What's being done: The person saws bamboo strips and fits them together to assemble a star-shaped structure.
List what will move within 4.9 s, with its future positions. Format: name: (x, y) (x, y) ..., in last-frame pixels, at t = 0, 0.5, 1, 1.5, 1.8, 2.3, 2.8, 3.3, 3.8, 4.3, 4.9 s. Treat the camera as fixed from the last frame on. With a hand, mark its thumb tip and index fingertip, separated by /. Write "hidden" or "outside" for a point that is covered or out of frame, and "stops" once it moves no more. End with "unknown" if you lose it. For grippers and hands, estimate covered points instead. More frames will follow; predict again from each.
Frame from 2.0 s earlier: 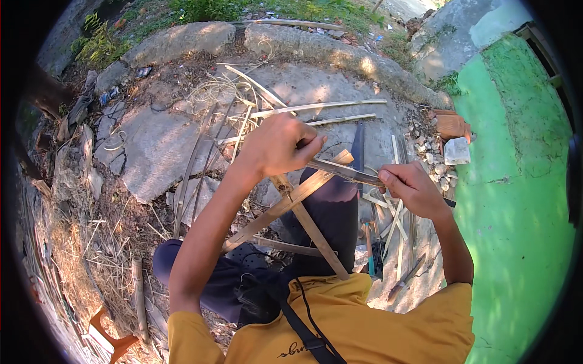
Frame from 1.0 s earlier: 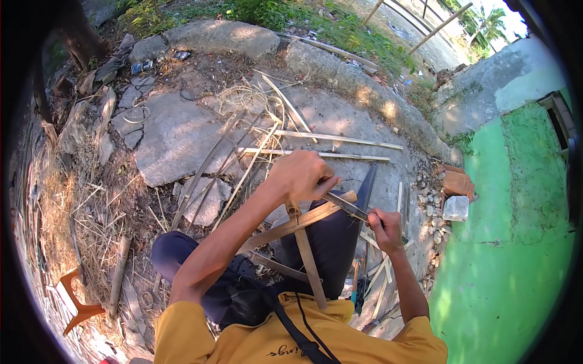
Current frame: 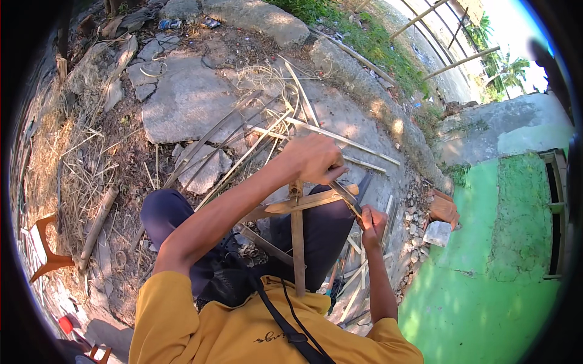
star-shaped bamboo frame: (296, 211) (295, 216) (332, 200) (282, 164) (264, 138) (283, 136) (328, 137) (328, 149) (341, 131) (301, 113) (303, 90)
short bamboo strip with a splintered end: (357, 211) (353, 210) (425, 210) (427, 145) (400, 132) (385, 154) (398, 165) (395, 178) (422, 156) (386, 152) (374, 139)
left hand: (340, 169)/(320, 168) (343, 169)/(320, 169) (377, 187)/(336, 155) (326, 112)/(303, 104) (307, 95)/(287, 85) (325, 114)/(304, 100) (338, 125)/(322, 116) (331, 157)/(318, 154) (336, 182)/(354, 136) (347, 149)/(342, 136) (337, 135)/(341, 122)
right hand: (363, 205)/(359, 215) (361, 208)/(350, 215) (404, 211)/(411, 201) (380, 125)/(390, 119) (357, 113)/(364, 111) (359, 133)/(365, 133) (371, 146)/(378, 145) (367, 165)/(374, 164) (384, 161)/(392, 151) (376, 149)/(386, 151) (373, 134)/(367, 142)

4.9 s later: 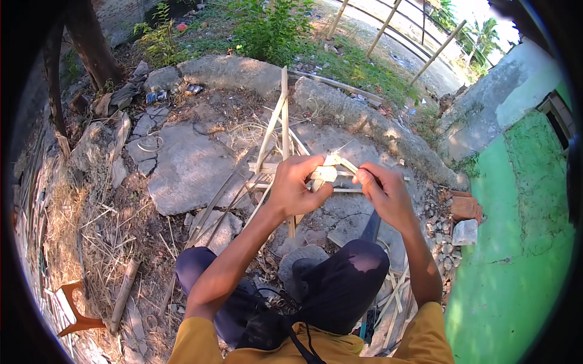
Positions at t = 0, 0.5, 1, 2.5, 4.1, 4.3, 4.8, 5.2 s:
star-shaped bamboo frame: (282, 146) (269, 117) (266, 136) (265, 117) (243, 126) (244, 129) (251, 143) (270, 159)
short bamboo strip with a splintered end: (363, 175) (370, 188) (392, 178) (367, 197) (345, 173) (326, 192) (321, 193) (331, 200)
left hand: (326, 181)/(326, 168) (311, 183)/(310, 171) (306, 185)/(303, 169) (320, 183)/(316, 171) (324, 158)/(314, 151) (318, 151)/(311, 140) (307, 162)/(304, 154) (315, 172)/(308, 163)
right hand: (360, 170)/(357, 178) (361, 177)/(366, 194) (362, 176)/(352, 164) (358, 190)/(347, 200) (349, 162)/(333, 165) (335, 151)/(322, 153) (324, 159)/(317, 165) (333, 167)/(326, 171)

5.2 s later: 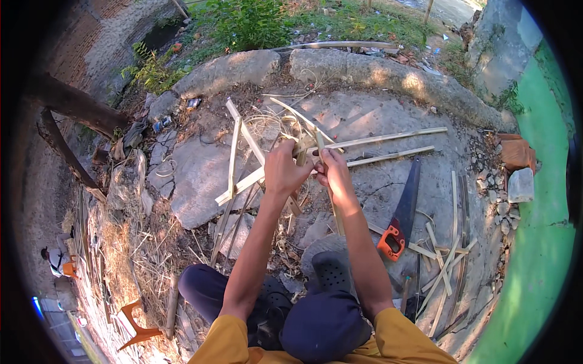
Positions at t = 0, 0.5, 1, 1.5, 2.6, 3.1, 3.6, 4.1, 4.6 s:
star-shaped bamboo frame: (248, 159) (275, 181) (232, 181) (232, 177) (334, 182) (377, 187) (343, 181) (321, 183) (306, 186)
short bamboo strip with a splintered end: (330, 187) (328, 186) (341, 242) (422, 194) (403, 203) stops
left hand: (305, 157)/(294, 149) (281, 146)/(283, 159) (212, 134)/(216, 148) (186, 144)/(206, 155) (249, 168)/(255, 169) (359, 195)/(353, 195) (376, 190)/(365, 189) (344, 201)/(331, 193) (309, 205)/(312, 184)
right hand: (324, 145)/(317, 152) (329, 187)/(322, 190) (345, 244)/(341, 245) (414, 204)/(420, 196) (374, 225)/(377, 226) (410, 246)/(416, 245) (384, 229)/(388, 223) (338, 251)/(346, 234) (352, 273)/(354, 265)

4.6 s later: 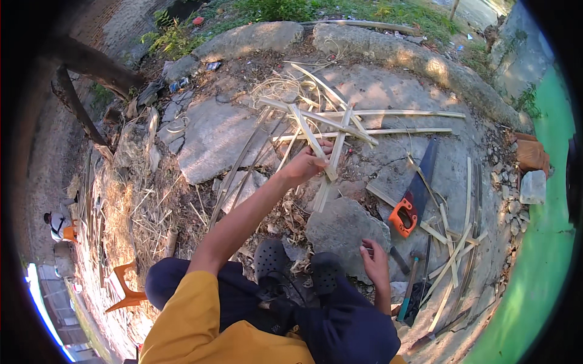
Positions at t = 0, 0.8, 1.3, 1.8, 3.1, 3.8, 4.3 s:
star-shaped bamboo frame: (323, 138) (218, 190) (235, 187) stops
left hand: (324, 161)/(329, 142) (231, 212)/(222, 207) (252, 215)/(260, 217) (245, 184)/(229, 166) (260, 226)/(253, 219) (245, 224)/(245, 217) (240, 227)/(240, 221)
right hand: (361, 245)/(363, 237) (362, 258)/(362, 249) (363, 253)/(364, 243) (355, 257)/(358, 248) (377, 202)/(379, 194) (429, 262)/(432, 257) (445, 264)/(455, 265)

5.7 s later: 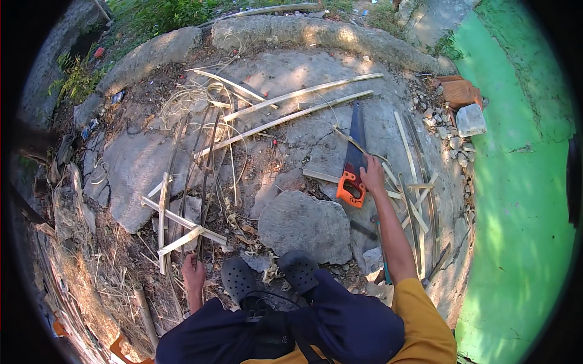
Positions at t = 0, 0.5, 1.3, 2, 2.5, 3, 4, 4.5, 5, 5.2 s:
star-shaped bamboo frame: (177, 221) (177, 221) (177, 221) (177, 221) (170, 223) (95, 219) (135, 239) stops
short bamboo strip with a splintered end: (358, 146) (376, 149) (234, 229) (311, 206) (307, 210) stops
long thin bamboo strip: (207, 177) (208, 182) (182, 215) (182, 215) (182, 215) (182, 215) (182, 215) (188, 205) (149, 184) (153, 186)
left hand: (200, 260)/(197, 254) (196, 261)/(191, 253) (243, 231)/(246, 217) (210, 244)/(190, 235) (195, 239)/(189, 228) (113, 210)/(108, 204) (191, 242)/(180, 233) (193, 245)/(187, 238) (164, 239)/(159, 235) (164, 238)/(160, 232)
right hand: (365, 165)/(368, 152) (375, 164)/(381, 157) (273, 261)/(267, 248) (329, 228)/(330, 223) (320, 232)/(322, 226) (322, 232)/(324, 226) (319, 234)/(322, 227) (316, 236)/(318, 230) stops

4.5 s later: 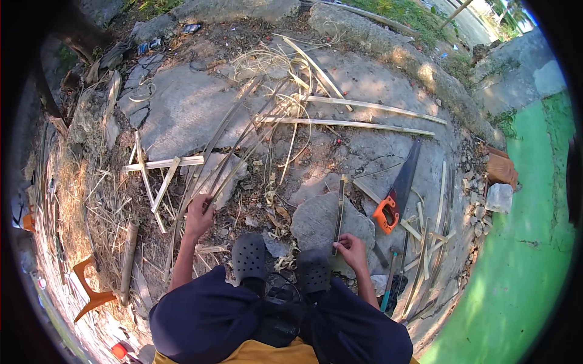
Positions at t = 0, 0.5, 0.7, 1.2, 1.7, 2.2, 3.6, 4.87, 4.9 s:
short bamboo strip with a splintered end: (340, 211) (339, 214) (340, 213) (336, 212) (259, 216) (217, 151) (309, 222) (333, 220) (335, 217)
long thin bamboo strip: (239, 166) (204, 127) (207, 131) (223, 129) (243, 138) (237, 123) (212, 157) stops
left hand: (213, 205)/(210, 196) (186, 187)/(183, 181) (187, 186)/(184, 179) (192, 184)/(185, 169) (257, 220)/(261, 214) (210, 171)/(216, 168) (284, 219)/(280, 224) (310, 226)/(310, 236) (311, 226)/(311, 235)
right hand: (335, 243)/(339, 238) (334, 243)/(338, 238) (334, 242)/(338, 238) (330, 240)/(334, 236) (278, 257)/(277, 248) (395, 272)/(402, 271) (381, 235)/(387, 220) (355, 217)/(348, 218) (356, 216)/(349, 216)

